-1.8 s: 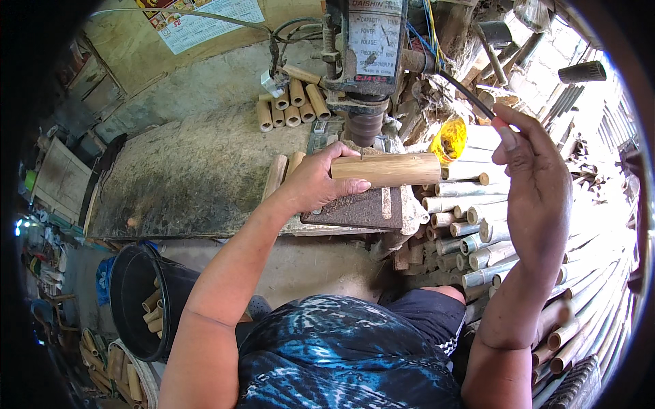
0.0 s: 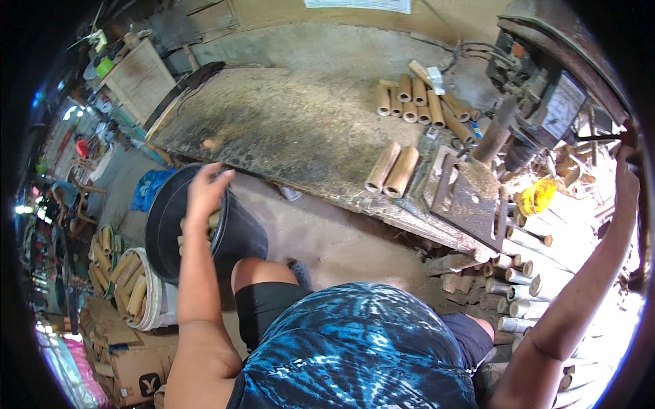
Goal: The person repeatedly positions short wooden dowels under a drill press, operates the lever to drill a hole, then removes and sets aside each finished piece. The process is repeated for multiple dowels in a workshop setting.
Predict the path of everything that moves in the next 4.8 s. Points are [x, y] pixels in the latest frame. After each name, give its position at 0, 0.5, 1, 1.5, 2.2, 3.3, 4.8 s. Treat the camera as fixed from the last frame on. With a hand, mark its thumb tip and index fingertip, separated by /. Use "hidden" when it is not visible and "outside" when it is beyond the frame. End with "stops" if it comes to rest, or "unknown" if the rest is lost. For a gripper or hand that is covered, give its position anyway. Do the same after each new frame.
short bamboo tube: [383, 167] [377, 167] [395, 177] [461, 202] [467, 188] [466, 187] [497, 196]
drill press feed lever: [601, 137] [595, 130] [590, 124] [591, 127] [595, 131] [552, 165] [589, 170]
left hand: [229, 173]/[218, 164] [375, 169]/[366, 171] [352, 165]/[371, 177] [426, 200]/[429, 184] [444, 183]/[436, 173] [445, 179]/[436, 173] [470, 209]/[467, 175]

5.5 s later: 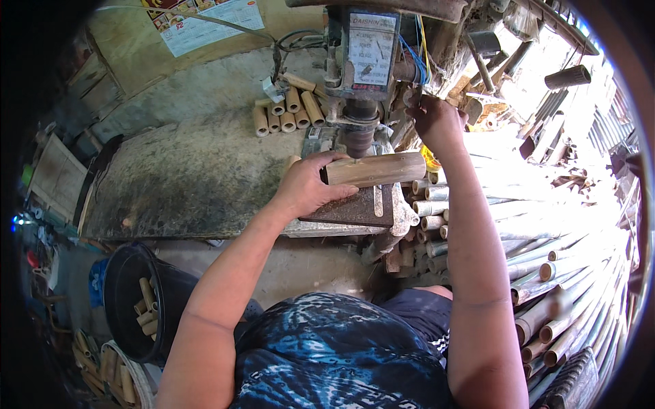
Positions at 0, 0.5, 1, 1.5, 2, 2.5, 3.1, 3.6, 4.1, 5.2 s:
short bamboo tube: [374, 170] [331, 177] [116, 286] hidden hidden hidden hidden hidden hidden hidden
short bamboo tube: [292, 163] [292, 163] [292, 163] [290, 179] [270, 182] [337, 177] [337, 176] [338, 177] stops
drill press feed lever: [420, 90] [461, 57] [460, 53] [459, 50] [446, 53] [449, 52] [457, 54] [457, 96] [451, 107] [454, 50]
left hand: [351, 194]/[343, 160] [304, 184]/[295, 169] [100, 236]/[102, 245] [299, 193]/[291, 192] [253, 209]/[245, 174] [314, 207]/[312, 166] [318, 204]/[324, 162] [314, 208]/[323, 164] [316, 209]/[325, 164] [313, 217]/[327, 171]
right hand: [409, 114]/[416, 111] [494, 39]/[489, 17] unknown

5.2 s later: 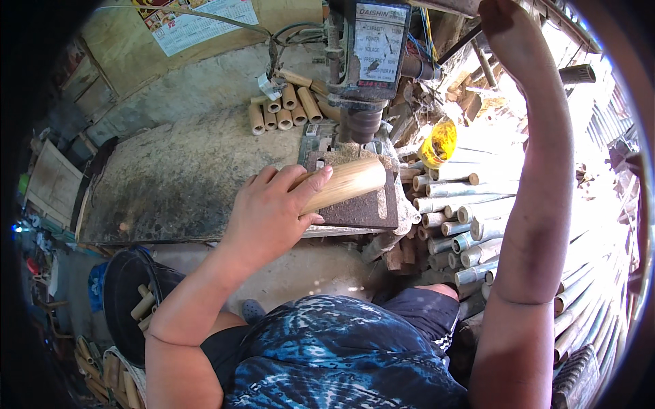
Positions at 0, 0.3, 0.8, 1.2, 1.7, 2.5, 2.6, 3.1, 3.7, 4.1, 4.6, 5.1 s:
short bamboo tube: [339, 184] [340, 184] [340, 175] [340, 177] [340, 177] [340, 175] [340, 174] [345, 173] [381, 169] stops
drill press feed lever: [460, 45] [459, 44] [466, 50] [465, 90] [460, 99] [425, 98] [424, 96] [463, 50] [468, 64] [460, 102] [435, 109] [445, 108]
left hand: [314, 219]/[327, 171] [313, 222]/[324, 168] [317, 207]/[320, 160] [316, 209]/[324, 161] [315, 210]/[323, 160] [315, 206]/[319, 159] [316, 205]/[321, 159] [328, 195]/[321, 156] [366, 192]/[349, 157] stops
right hand: [482, 1]/[488, 12] [483, 4]/[490, 15] [496, 17]/[494, 15] [499, 100]/[495, 100] [488, 125]/[483, 113] [419, 121]/[421, 116] [418, 118]/[421, 118] [506, 30]/[490, 12] [512, 47]/[503, 41] [492, 136]/[488, 120] [436, 155]/[440, 143] [459, 154]/[460, 136]

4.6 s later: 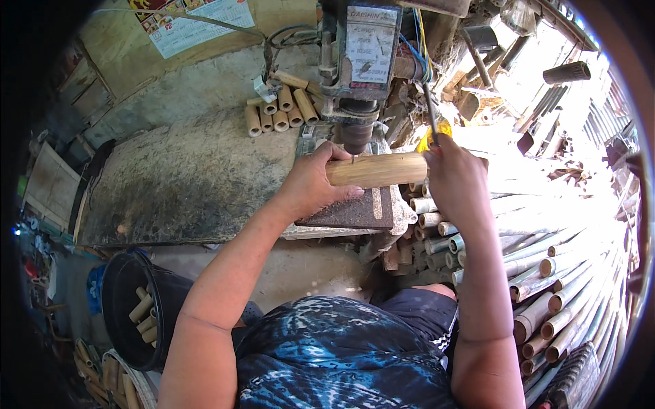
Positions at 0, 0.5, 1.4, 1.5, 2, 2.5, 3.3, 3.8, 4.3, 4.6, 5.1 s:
short bamboo tube: [377, 170] [379, 170] [118, 310] [131, 315] hidden hidden hidden hidden hidden hidden hidden
short bamboo tube: [253, 121] [253, 121] [253, 121] [253, 121] [253, 121] [254, 117] [256, 168] [235, 196] [223, 193] [260, 189] [321, 190]
short bamboo tube: [266, 122] [266, 122] [266, 122] [266, 122] [266, 122] [260, 108] [250, 153] [245, 191] stops
short bamboo tube: [269, 105] [269, 105] [269, 105] [269, 105] [269, 105] [265, 97] [251, 137] [266, 176] stops
short bamboo tube: [280, 121] [280, 121] [280, 121] [280, 121] [280, 121] [279, 117] [269, 159] [283, 166] stops
drill press feed lever: [430, 109] [440, 108] [458, 44] stops
left hand: [360, 193]/[343, 161] [362, 192]/[345, 160] [112, 316]/[104, 316] [122, 315]/[115, 315] [208, 191]/[197, 184] [291, 132]/[275, 114] [291, 197]/[276, 168] [235, 208]/[224, 194] [203, 212]/[200, 199] [232, 220]/[230, 191] [303, 206]/[289, 164]
right hand: [431, 155]/[435, 143] [454, 154]/[455, 136] [411, 165]/[435, 135] [402, 171]/[424, 141] [416, 187]/[435, 155] [422, 223]/[445, 195] [398, 187]/[414, 158] [375, 167]/[395, 139] [372, 161]/[394, 135] [365, 176]/[380, 153] [370, 179]/[375, 181]

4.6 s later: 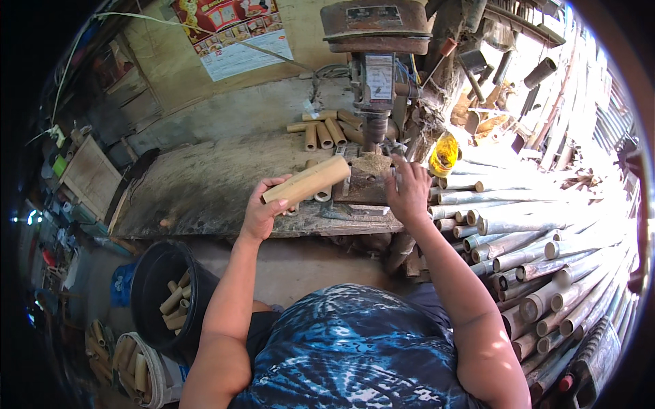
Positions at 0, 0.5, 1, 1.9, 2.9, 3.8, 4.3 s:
short bamboo tube: [305, 183] [354, 183] [353, 173] [356, 168] [357, 167] [391, 168] [392, 168]
drill press feed lever: [434, 67] [434, 67] [434, 67] [438, 87] [432, 122] [438, 85] [432, 107]
left hand: [282, 202]/[281, 182] [338, 192]/[328, 164] [339, 190]/[326, 168] [341, 187]/[331, 168] [342, 187]/[331, 167] [378, 187]/[367, 163] [380, 188]/[368, 163]
right hand: [385, 175]/[396, 157] [389, 178]/[393, 181] [388, 181]/[392, 179] [458, 76]/[465, 79] [439, 155]/[443, 153] [462, 67]/[464, 74] [458, 127]/[455, 122]

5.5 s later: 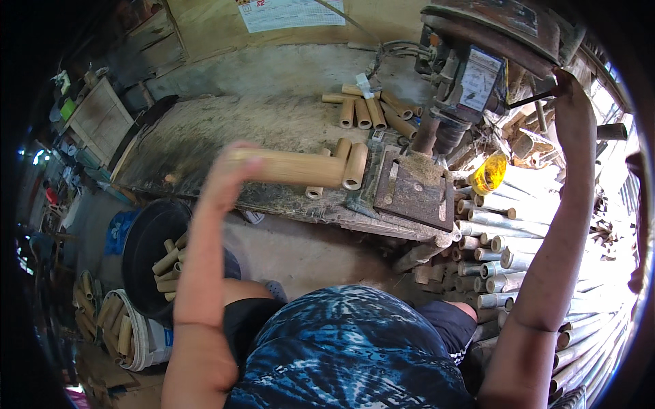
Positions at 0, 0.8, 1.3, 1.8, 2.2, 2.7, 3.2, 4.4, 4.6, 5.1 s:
short bamboo tube: [316, 188] [321, 169] [309, 171] [399, 181] [400, 180] [400, 183] [402, 183] [402, 182] [401, 180] [419, 187]
drill press feed lever: [531, 99] [530, 96] [525, 92] [520, 90] [527, 100] [525, 130] [508, 145] [501, 146] [522, 130] [528, 109]
left hand: [254, 164]/[253, 149] [329, 189]/[310, 171] [267, 175]/[282, 169] [384, 190]/[377, 166] [380, 197]/[381, 169] [381, 199]/[382, 178] [383, 198]/[383, 178] [381, 198]/[381, 177] [384, 196]/[383, 172] [416, 211]/[399, 170]
right hand: [562, 85]/[553, 66] [552, 72]/[556, 63] [550, 67]/[551, 59] [544, 60]/[541, 53] [558, 83]/[552, 72] [549, 150]/[545, 146] [511, 182]/[514, 172] [497, 182]/[502, 178] [550, 155]/[543, 150] [562, 95]/[556, 101]

